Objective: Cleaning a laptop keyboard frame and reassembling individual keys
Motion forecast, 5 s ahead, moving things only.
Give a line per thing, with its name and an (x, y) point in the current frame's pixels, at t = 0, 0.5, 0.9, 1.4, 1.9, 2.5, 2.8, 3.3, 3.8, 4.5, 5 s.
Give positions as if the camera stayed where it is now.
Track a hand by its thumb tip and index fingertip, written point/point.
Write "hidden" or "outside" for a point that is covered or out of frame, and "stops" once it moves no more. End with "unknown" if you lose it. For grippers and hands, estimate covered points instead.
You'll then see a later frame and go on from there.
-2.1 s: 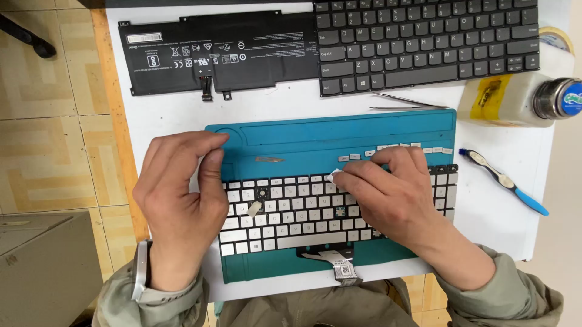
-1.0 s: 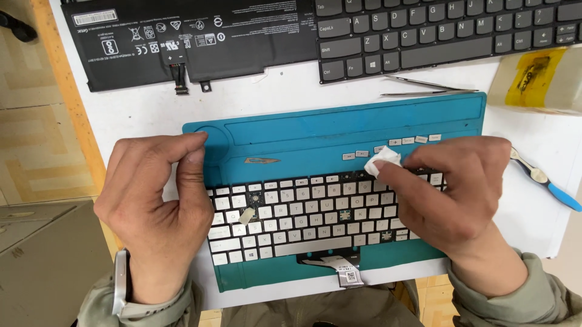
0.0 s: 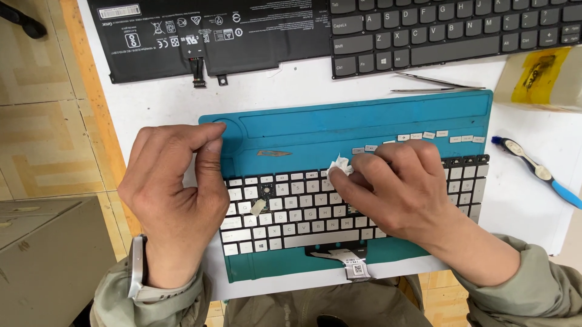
crumpled white tissue: (339, 166) (337, 168) (321, 172) (317, 170) (314, 172) (320, 172) (310, 170) (324, 171) (325, 170) (481, 193) (439, 187)
left hand: (208, 132)/(221, 132) (209, 132)/(220, 131) (210, 132)/(221, 131) (208, 132)/(220, 131) (208, 133)/(220, 133) (206, 133)/(220, 133) (207, 133)/(221, 133) (209, 132)/(221, 134) (207, 133)/(219, 132) (219, 189)/(227, 178) (218, 188)/(226, 186)
right hand: (372, 164)/(337, 167) (373, 163)/(331, 171) (356, 164)/(314, 176) (336, 171)/(311, 173) (334, 171)/(311, 175) (350, 166)/(316, 175) (329, 169)/(310, 176) (349, 170)/(321, 175) (335, 170)/(324, 177) (484, 195)/(490, 192) (439, 185)/(446, 192)

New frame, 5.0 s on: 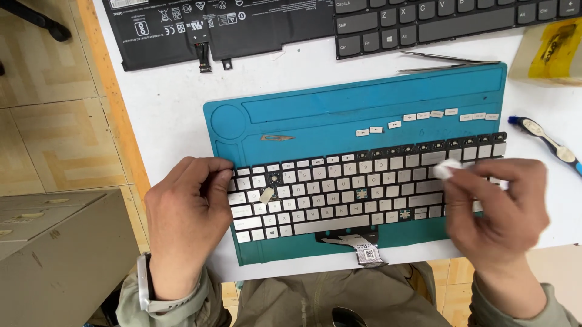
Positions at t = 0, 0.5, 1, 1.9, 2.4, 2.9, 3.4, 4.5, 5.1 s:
crumpled white tissue: (447, 169) (341, 155) (352, 153) (366, 148) (373, 146) (363, 149) (361, 141) (377, 181) (373, 176)
left hand: (221, 171)/(229, 168) (220, 171)/(225, 169) (214, 171)/(222, 172) (211, 169)/(219, 171) (214, 168)/(222, 170) (214, 169)/(220, 171) (213, 172)/(217, 175) (296, 194)/(308, 167) (330, 167)/(371, 157)
right hand: (447, 167)/(453, 174) (369, 152)/(345, 162) (392, 146)/(354, 156) (398, 147)/(363, 155) (413, 141)/(369, 152) (383, 142)/(356, 155) (385, 138)/(353, 151) (392, 183)/(382, 184) (446, 162)/(468, 141)

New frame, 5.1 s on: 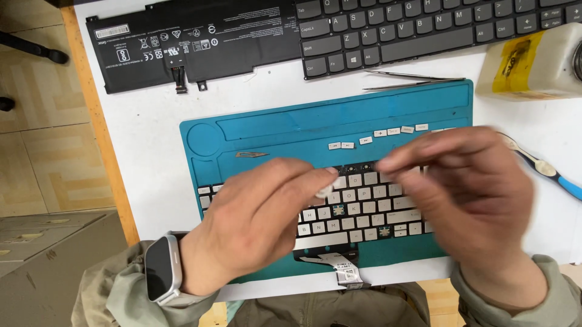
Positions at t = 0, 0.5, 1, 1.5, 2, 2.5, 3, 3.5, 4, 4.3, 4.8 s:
crumpled white tissue: (325, 191) (329, 173) (323, 171) (327, 162) (321, 159) (284, 155) (270, 148) stops
blue and white toothbrush: (540, 165) hidden hidden hidden hidden (530, 171) (445, 196) (407, 182) (408, 173) (416, 176) (414, 176)
left hand: (287, 184)/(326, 173) (312, 168)/(318, 176) (299, 170)/(319, 172) (322, 163)/(317, 171) (311, 158)/(311, 173) (283, 149)/(272, 165) (179, 155)/(193, 149) (127, 155)/(141, 135) (127, 155)/(143, 135) (128, 156)/(143, 136) (190, 144)/(194, 134)
right hand: (408, 177)/(426, 156) (481, 127)/(490, 119) (493, 132)/(496, 124) (485, 132)/(490, 126) (494, 135)/(497, 126) (531, 203)/(553, 176) (470, 207)/(475, 186) (454, 169)/(431, 170) (440, 165)/(433, 164) (442, 168)/(442, 167) (442, 163)/(438, 164)

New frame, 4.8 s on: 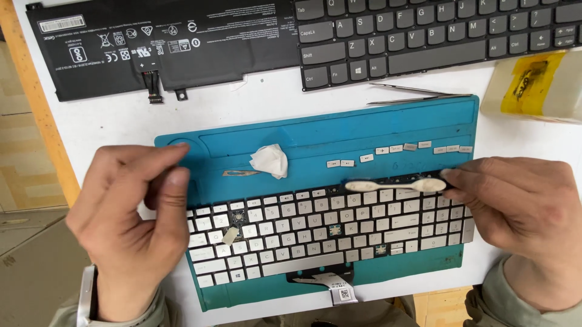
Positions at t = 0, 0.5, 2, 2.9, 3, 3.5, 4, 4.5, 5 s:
blue and white toothbrush: (415, 185) (411, 190) (413, 190) (506, 210) (507, 221) (510, 225) (510, 216) (507, 222) (399, 195)
silver laptop keyboard: (330, 229) (330, 229) (330, 229) (330, 229) (334, 225) (329, 220) (330, 212) (330, 216) (329, 217)
left hand: (177, 163)/(182, 151) (260, 180)/(251, 132) (251, 171)/(242, 130) (175, 309)/(150, 247) (190, 326)/(157, 258) (223, 317)/(168, 251) (226, 308)/(167, 243) (227, 314)/(176, 252) (132, 202)/(75, 164)
right hand: (454, 181)/(449, 181) (459, 184)/(445, 187) (455, 186)/(449, 188) (476, 233)/(494, 208) (478, 239)/(496, 211) (479, 238)/(516, 215) (477, 230)/(522, 202) (477, 234)/(521, 205) (434, 198)/(422, 188)

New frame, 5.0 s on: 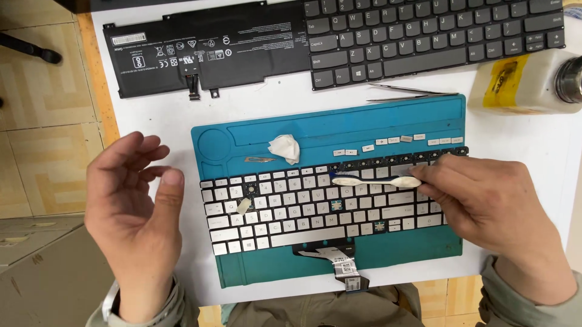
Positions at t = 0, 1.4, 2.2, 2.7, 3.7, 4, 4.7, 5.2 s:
crumpled white tissue: (285, 148) (280, 140) (274, 128) stops
blue and white toothbrush: (397, 182) (520, 172) stops
black metal tweezers: (413, 94) (413, 94) (396, 100) (377, 155) (370, 147) (371, 147) (363, 195) (374, 181)
small silver keycap: (339, 153) (339, 153) (339, 153) (339, 153) (339, 153) (339, 147) (323, 196) (336, 179)
left hand: (173, 173)/(134, 140) (277, 134)/(275, 136) (207, 122)/(219, 118) (212, 119)/(228, 118) (218, 122)/(235, 118) (221, 121)/(239, 120) (238, 159)/(330, 146) (269, 169)/(338, 159)
right hand: (428, 183)/(417, 175) (538, 178)/(545, 163) (405, 96)/(417, 91) (426, 142)/(396, 148) (374, 147)/(378, 142) (381, 149)/(381, 144) (381, 197)/(375, 190) (403, 183)/(384, 178)

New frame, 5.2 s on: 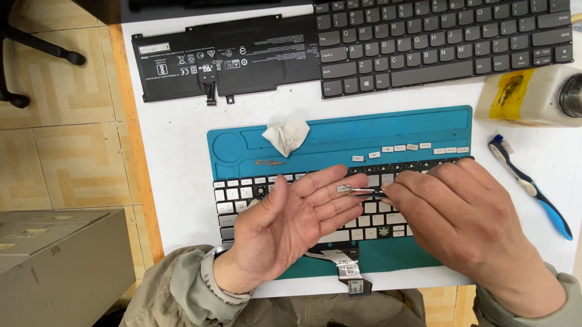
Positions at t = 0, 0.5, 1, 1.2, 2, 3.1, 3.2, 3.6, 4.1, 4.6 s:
black metal tweezers: (380, 192) (379, 202) (384, 204) (411, 209) (386, 198) (396, 203) (395, 203) (409, 188) (379, 125) (392, 123)
small silver keycap: (343, 188) (342, 199) (339, 200) (342, 202) (346, 205) (341, 208) (341, 208) (334, 202) (318, 184) (330, 202)
left hand: (280, 177)/(346, 169) (331, 206)/(340, 197) (332, 204)/(341, 202) (333, 207)/(343, 204) (344, 221)/(348, 199) (337, 217)/(340, 204) (339, 216)/(341, 204) (332, 211)/(336, 201) (317, 195)/(318, 184) (328, 209)/(331, 198)
right hand: (408, 195)/(389, 189) (405, 213)/(391, 196) (404, 206)/(394, 195) (375, 217)/(372, 199) (355, 205)/(367, 218) (355, 215)/(350, 208) (353, 215)/(350, 208) (374, 201)/(369, 180) (379, 125)/(381, 120) (364, 175)/(362, 162)

